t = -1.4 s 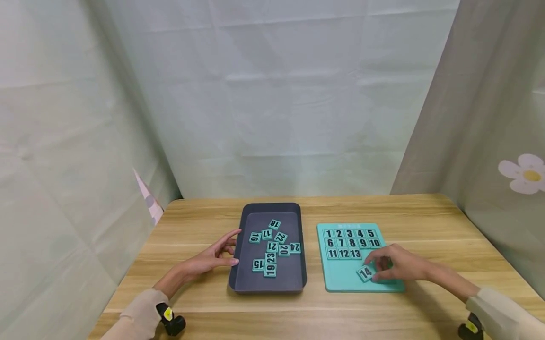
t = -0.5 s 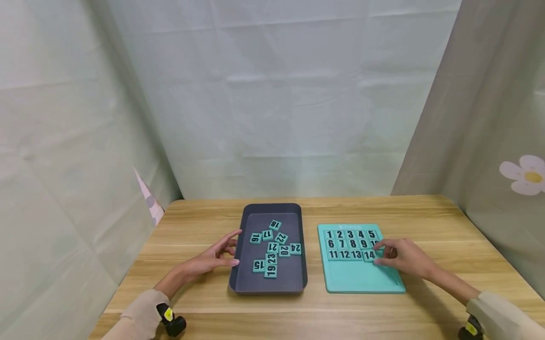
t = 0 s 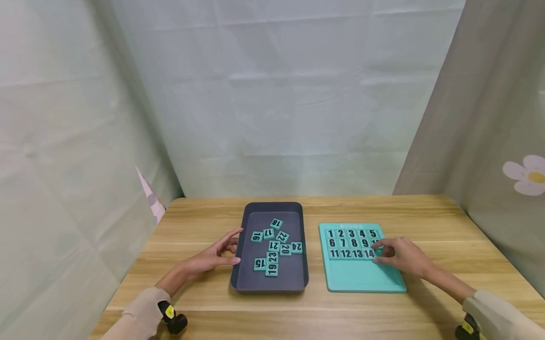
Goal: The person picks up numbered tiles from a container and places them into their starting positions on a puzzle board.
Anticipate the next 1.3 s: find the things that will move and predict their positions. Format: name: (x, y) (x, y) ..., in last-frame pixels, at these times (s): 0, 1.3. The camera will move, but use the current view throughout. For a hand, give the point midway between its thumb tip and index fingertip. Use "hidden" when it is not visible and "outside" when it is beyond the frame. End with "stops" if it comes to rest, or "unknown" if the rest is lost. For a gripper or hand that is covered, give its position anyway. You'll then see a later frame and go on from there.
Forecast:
right hand: (364, 256) (283, 251)

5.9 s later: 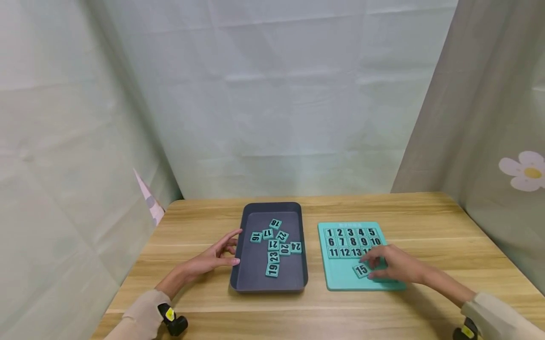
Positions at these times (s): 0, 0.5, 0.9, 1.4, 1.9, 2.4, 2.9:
teal number 15 tile: (362, 271) (368, 261) (383, 252) stops
right hand: (356, 271) (363, 263) (379, 255) (376, 254) (374, 255) (364, 248) (300, 226)

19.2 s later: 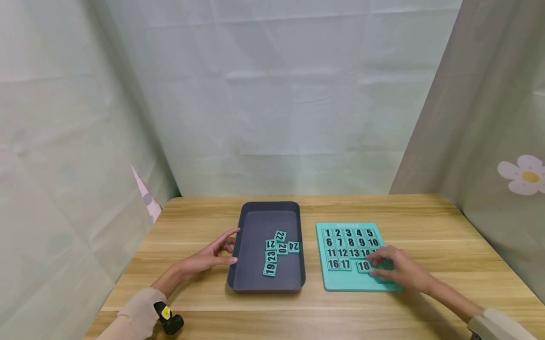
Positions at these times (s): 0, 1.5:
right hand: (359, 269) (328, 250)

